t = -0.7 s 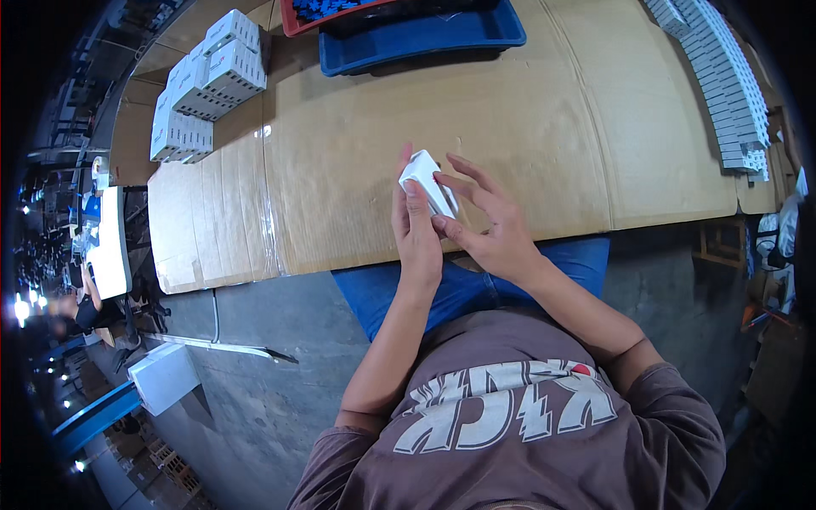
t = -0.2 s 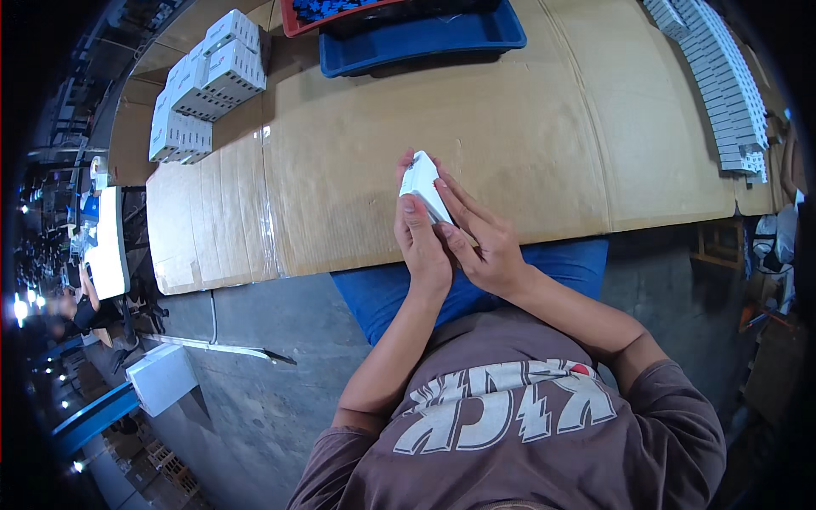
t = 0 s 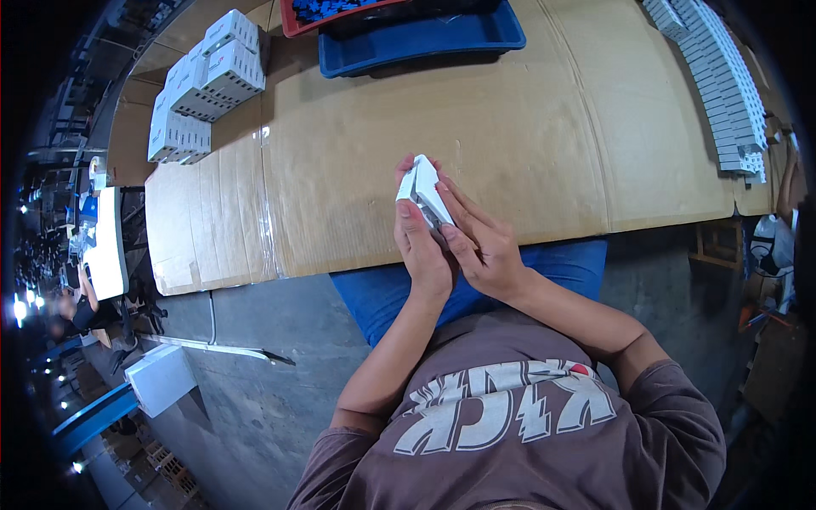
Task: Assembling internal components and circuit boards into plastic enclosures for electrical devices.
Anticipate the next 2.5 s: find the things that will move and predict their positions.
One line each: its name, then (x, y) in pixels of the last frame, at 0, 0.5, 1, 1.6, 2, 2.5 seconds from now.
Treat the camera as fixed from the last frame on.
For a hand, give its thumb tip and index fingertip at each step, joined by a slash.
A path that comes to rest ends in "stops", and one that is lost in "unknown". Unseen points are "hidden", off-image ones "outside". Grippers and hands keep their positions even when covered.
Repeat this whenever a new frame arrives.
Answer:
small white cardboard box: (425, 193) (434, 208) (441, 203) (437, 213) (432, 214) (428, 198)
left hand: (393, 203)/(410, 159) (402, 230)/(414, 157) (451, 229)/(414, 162) (437, 233)/(423, 176) (429, 233)/(414, 175) (401, 196)/(418, 169)
right hand: (445, 232)/(439, 188) (467, 183)/(441, 201) (464, 184)/(447, 182) (446, 224)/(434, 190) (448, 219)/(430, 188) (447, 246)/(449, 175)

